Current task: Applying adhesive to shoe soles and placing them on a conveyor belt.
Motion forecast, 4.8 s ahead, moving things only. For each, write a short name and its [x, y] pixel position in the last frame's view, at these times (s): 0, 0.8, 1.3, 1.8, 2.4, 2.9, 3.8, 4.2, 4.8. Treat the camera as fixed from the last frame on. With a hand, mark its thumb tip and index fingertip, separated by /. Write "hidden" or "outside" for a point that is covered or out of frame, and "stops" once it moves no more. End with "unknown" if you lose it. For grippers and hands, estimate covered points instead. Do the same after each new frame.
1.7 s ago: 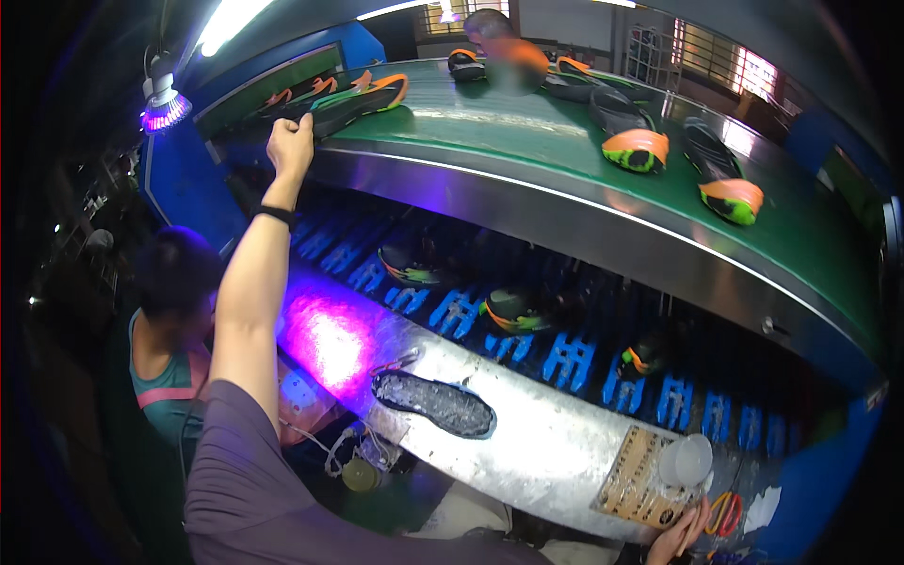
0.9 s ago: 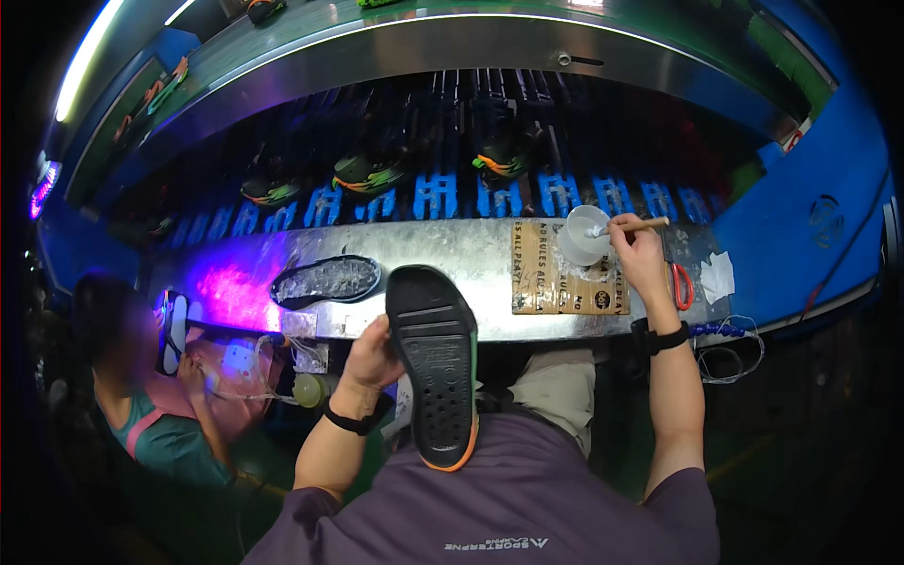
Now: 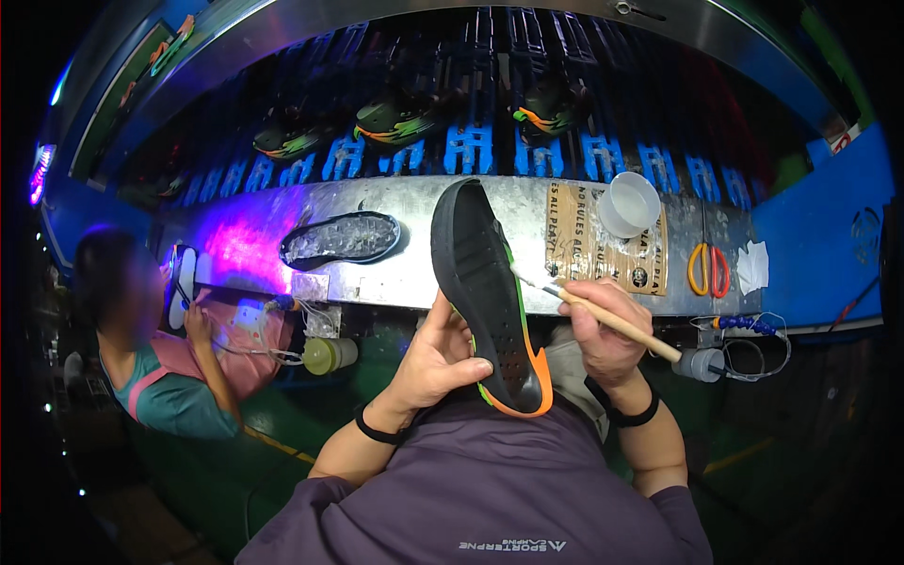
black sole with orange heel and green trim: [489, 299] [488, 297] [482, 296] [475, 290] [465, 275] [467, 275] [460, 276] [449, 293] [448, 245]
wooden-handled glue brush: [599, 314] [571, 314] [579, 305] [582, 300] [549, 345] [565, 333] [602, 299] [658, 195] [643, 278]
left hand: [492, 368]/[471, 268] [495, 369]/[461, 268] [480, 356]/[461, 262] [461, 344]/[457, 247] [450, 330]/[438, 235] [443, 334]/[440, 240] [433, 309]/[450, 255] [422, 312]/[467, 295] [450, 335]/[432, 233]
right hand: [569, 304]/[572, 285] [546, 300]/[550, 288] [549, 300]/[548, 290] [553, 301]/[549, 295] [518, 348]/[516, 341] [535, 342]/[530, 333] [573, 294]/[569, 283] [645, 192]/[646, 194] [605, 275]/[597, 266]

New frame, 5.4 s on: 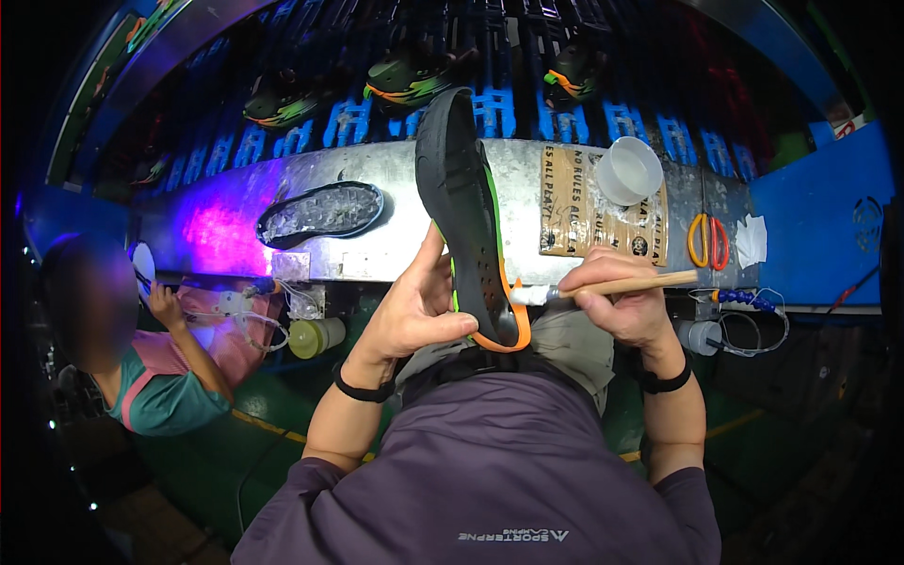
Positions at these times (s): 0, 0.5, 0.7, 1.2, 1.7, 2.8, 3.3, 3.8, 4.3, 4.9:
black sole with orange heel and green trim: [469, 220] [459, 215] [430, 213] [444, 355] [430, 209] outside stops
black sole with orange heel and green trim: [150, 24] [150, 24] [150, 24] [150, 24] [150, 24] [150, 24] [146, 28] [144, 43] [435, 254] [405, 313]
wooden-handled glue brush: [605, 287] [601, 290] [598, 299] [595, 301] [655, 269] [667, 219] hidden hidden hidden [687, 224]
left hand: [476, 325]/[460, 205] [474, 327]/[454, 208] [471, 326]/[460, 225] [490, 291]/[473, 245] [445, 306]/[422, 215] [154, 28]/[144, 28] [135, 56]/[120, 68] [101, 94]/[94, 96] [365, 183]/[368, 163] [398, 386]/[437, 293]
right hand: [577, 292]/[567, 282] [572, 296]/[564, 286] [570, 303]/[562, 295] [568, 299]/[558, 292] [645, 265]/[642, 240] [662, 236]/[664, 225] [658, 236]/[660, 230] [651, 227]/[656, 216] [650, 225]/[652, 210] [679, 217]/[677, 202]

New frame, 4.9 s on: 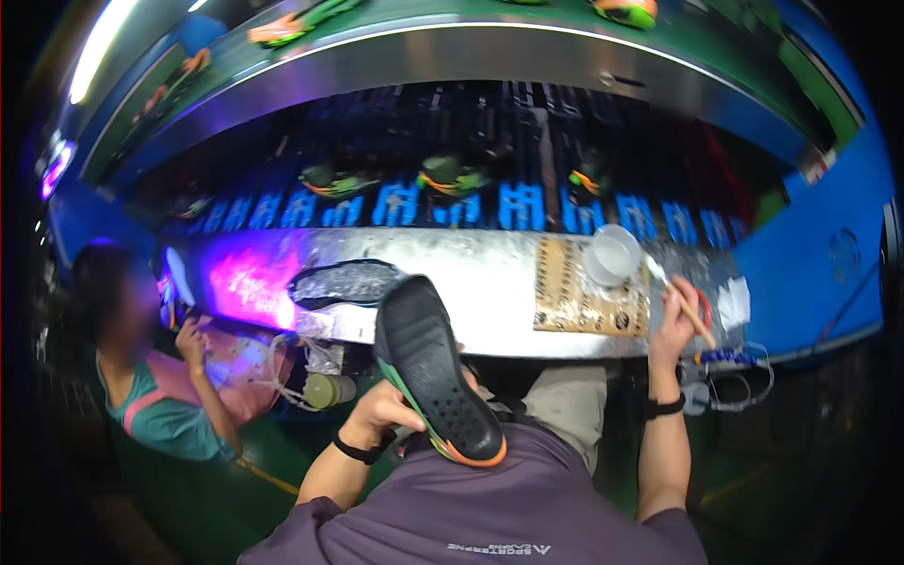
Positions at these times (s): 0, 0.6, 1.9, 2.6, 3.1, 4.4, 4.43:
black sole with orange heel and green trim: [438, 371] [417, 314] [430, 348] [422, 326] [419, 367] [457, 341] [456, 342]
wooden-handled glue brush: [679, 299] [656, 249] [568, 327] [641, 272] [640, 256] [559, 333] [558, 335]
left hand: [427, 430]/[465, 358] [456, 365]/[451, 303] [469, 358]/[462, 309] [439, 352]/[428, 303] [354, 356]/[425, 347] [413, 408]/[453, 327] [413, 408]/[452, 327]
right hand: [673, 295]/[671, 282] [639, 249]/[636, 248] [548, 333]/[542, 324] [618, 269]/[616, 265] [627, 253]/[629, 252] [539, 332]/[533, 321] [538, 336]/[531, 324]

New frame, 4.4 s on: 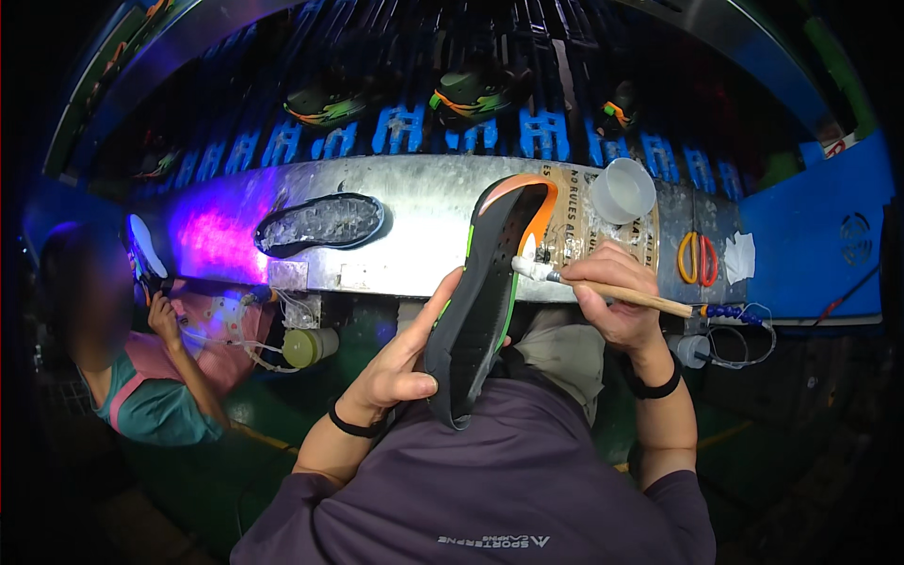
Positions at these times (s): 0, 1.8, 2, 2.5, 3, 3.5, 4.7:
black sole with orange heel and green trim: [483, 297] [472, 289] [471, 288] [465, 289] [407, 260] [403, 250] outside
wooden-handled glue brush: [602, 288] [607, 271] [617, 258] [588, 274] [644, 254] [681, 259] [659, 268]
left hand: [438, 389]/[471, 275] [424, 388]/[457, 270] [422, 386]/[454, 268] [416, 381]/[453, 268] [332, 269]/[427, 245] [337, 259]/[419, 241] outside
right hand: [578, 289]/[571, 274] [589, 262]/[580, 247] [591, 260]/[583, 244] [560, 271]/[554, 259] [632, 252]/[627, 225] [672, 247]/[676, 228] [651, 247]/[652, 234]

